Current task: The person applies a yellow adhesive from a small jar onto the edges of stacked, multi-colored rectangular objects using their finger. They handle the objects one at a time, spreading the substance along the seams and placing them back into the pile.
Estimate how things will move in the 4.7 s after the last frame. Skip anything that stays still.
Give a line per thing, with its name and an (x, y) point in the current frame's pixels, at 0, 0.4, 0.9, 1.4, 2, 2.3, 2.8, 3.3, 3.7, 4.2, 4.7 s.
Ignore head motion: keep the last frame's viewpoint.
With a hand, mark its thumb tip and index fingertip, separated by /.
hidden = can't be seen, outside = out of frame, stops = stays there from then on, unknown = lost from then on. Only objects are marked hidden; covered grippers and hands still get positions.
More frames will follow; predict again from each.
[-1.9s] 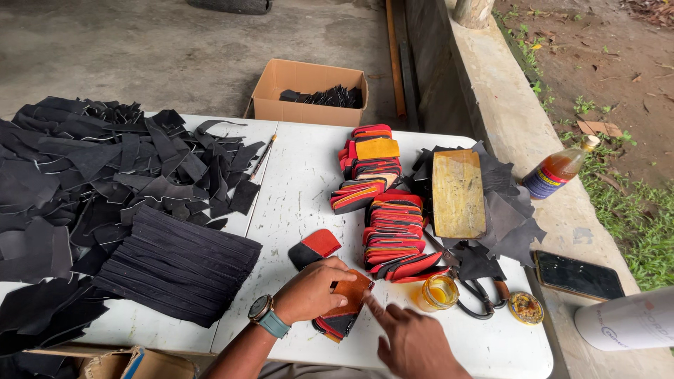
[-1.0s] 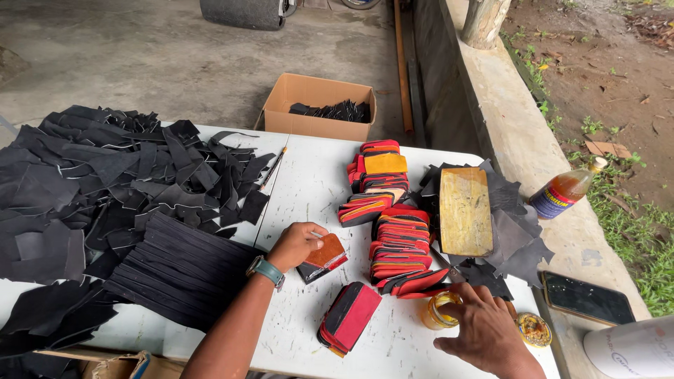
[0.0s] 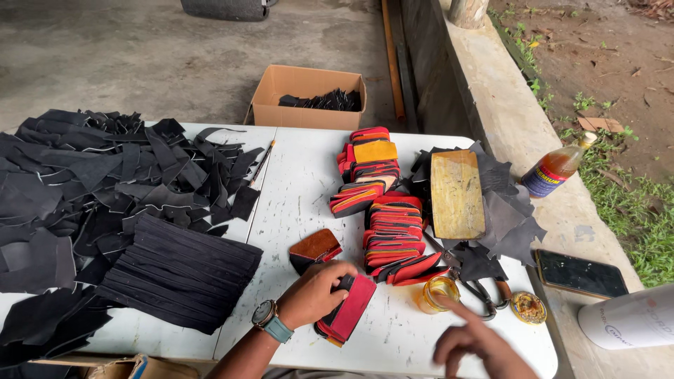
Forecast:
left hand: (348, 296)/(351, 276) (346, 311)/(353, 286) stops
right hand: (448, 377)/(434, 303) (397, 359)/(375, 290) (389, 374)/(367, 315) (438, 334)/(438, 292) (446, 340)/(434, 308) (457, 342)/(442, 296) (440, 372)/(423, 308) (392, 374)/(366, 312) (380, 378)/(352, 344) (393, 346)/(371, 301) outside/(351, 347)

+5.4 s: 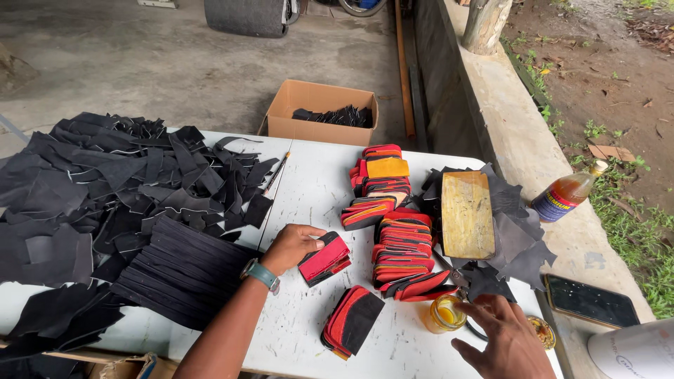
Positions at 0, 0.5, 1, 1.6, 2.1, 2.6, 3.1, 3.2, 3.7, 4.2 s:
left hand: (322, 244)/(326, 234) (323, 247)/(319, 241) (357, 321)/(362, 287) (357, 320)/(369, 298) (357, 322)/(369, 300) (358, 320)/(368, 300) (356, 325)/(367, 300) stops
right hand: (454, 343)/(454, 298) (448, 348)/(446, 313) (468, 351)/(461, 308) outside/(401, 312) (404, 370)/(387, 313) (460, 348)/(455, 304) (473, 351)/(458, 305) (478, 357)/(463, 312) outside/(399, 309) outside/(371, 335)

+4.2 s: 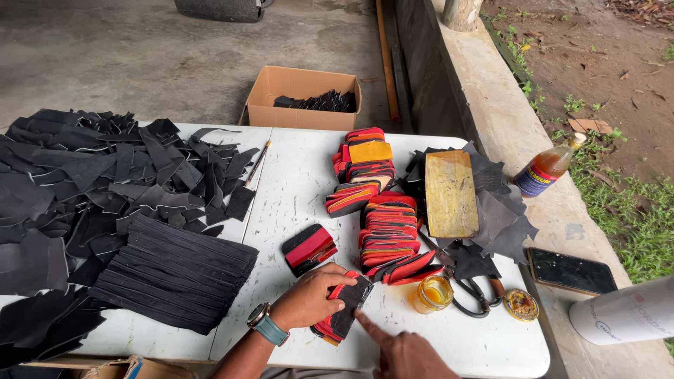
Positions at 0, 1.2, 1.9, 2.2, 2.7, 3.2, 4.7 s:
black leather piece with red edge: (349, 305) (347, 309) (348, 309) (347, 310) (344, 308) (347, 312) (303, 232)
left hand: (341, 307)/(354, 283) (339, 313)/(356, 291) (342, 313)/(354, 289) (341, 314)/(353, 291) (339, 312)/(354, 291) (338, 316)/(357, 295) (307, 225)/(310, 215)
right hand: (389, 363)/(360, 319) (423, 329)/(424, 305) (415, 363)/(394, 296) (390, 372)/(359, 323) (379, 364)/(351, 336) (393, 336)/(377, 290) (435, 328)/(442, 293)

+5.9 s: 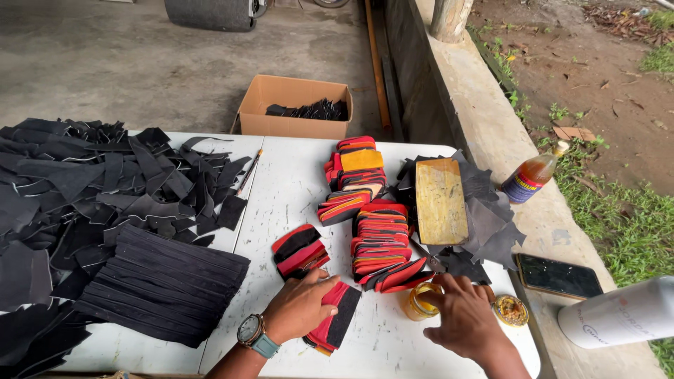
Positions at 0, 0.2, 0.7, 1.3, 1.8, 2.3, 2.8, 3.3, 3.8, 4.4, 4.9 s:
left hand: (335, 313)/(338, 278) (336, 311)/(337, 280) (340, 308)/(343, 287) (335, 312)/(347, 283) stops
right hand: (430, 335)/(420, 298) (433, 331)/(422, 294) (459, 343)/(446, 306) (392, 354)/(370, 286) (383, 375)/(356, 319) (386, 335)/(367, 285) (361, 368)/(346, 349) (434, 332)/(424, 295) (462, 347)/(450, 314) (387, 358)/(359, 299) outside/(350, 337)

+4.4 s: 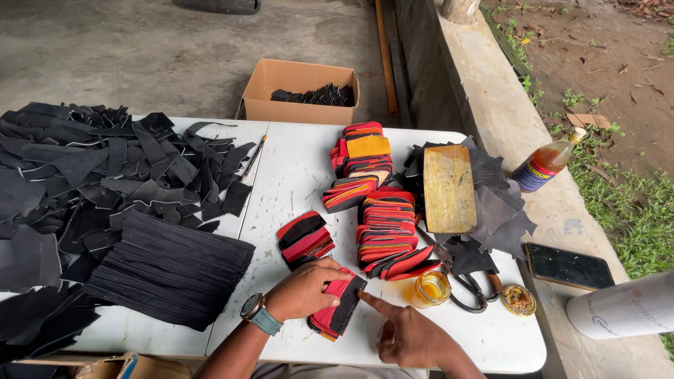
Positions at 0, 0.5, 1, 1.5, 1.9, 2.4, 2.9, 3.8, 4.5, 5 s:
half red, half black leather piece: (340, 302) (342, 304) (318, 248) (299, 219) (295, 220) (295, 220) (295, 220) (295, 220) (295, 220) hidden
red leather piece with dark tip: hidden hidden (336, 300) (336, 300) (336, 300) (337, 302) (339, 303) (340, 301) (340, 296) (292, 212)
left hand: (336, 305)/(349, 277) (338, 308)/(351, 279) (311, 243)/(313, 229) (296, 204)/(294, 196) (335, 293)/(339, 257) (338, 298)/(345, 275) (338, 302)/(348, 278) (338, 300)/(349, 277) (340, 291)/(346, 261) (294, 199)/(299, 190)
right hand: (388, 351)/(360, 293) outside/(351, 330) (434, 319)/(428, 276) (439, 322)/(427, 293) (453, 326)/(440, 284) (444, 350)/(423, 302) (384, 339)/(367, 279) (378, 364)/(351, 326) (365, 350)/(347, 327) (433, 307)/(429, 281)

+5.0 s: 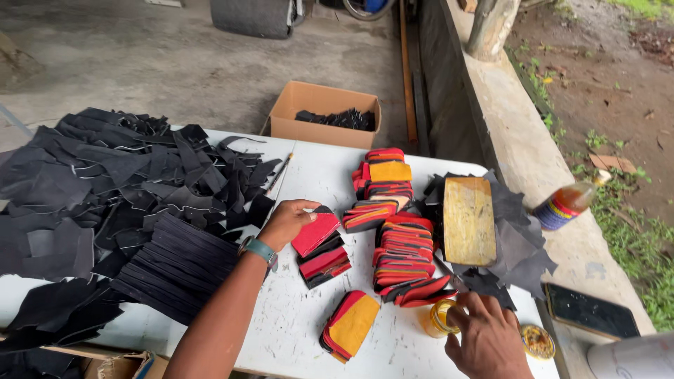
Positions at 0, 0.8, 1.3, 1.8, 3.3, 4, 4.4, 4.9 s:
left hand: (317, 218)/(322, 209) (354, 314)/(363, 280) (357, 317)/(365, 293) (353, 319)/(362, 295) (352, 311)/(360, 298) (355, 326)/(365, 303) (352, 321)/(361, 300) (351, 319)/(362, 299)
right hand: (453, 340)/(449, 312) (470, 364)/(459, 321) outside/(403, 315) (399, 366)/(381, 308) (454, 337)/(449, 309) (396, 368)/(382, 307) (393, 378)/(372, 332) outside/(360, 344)

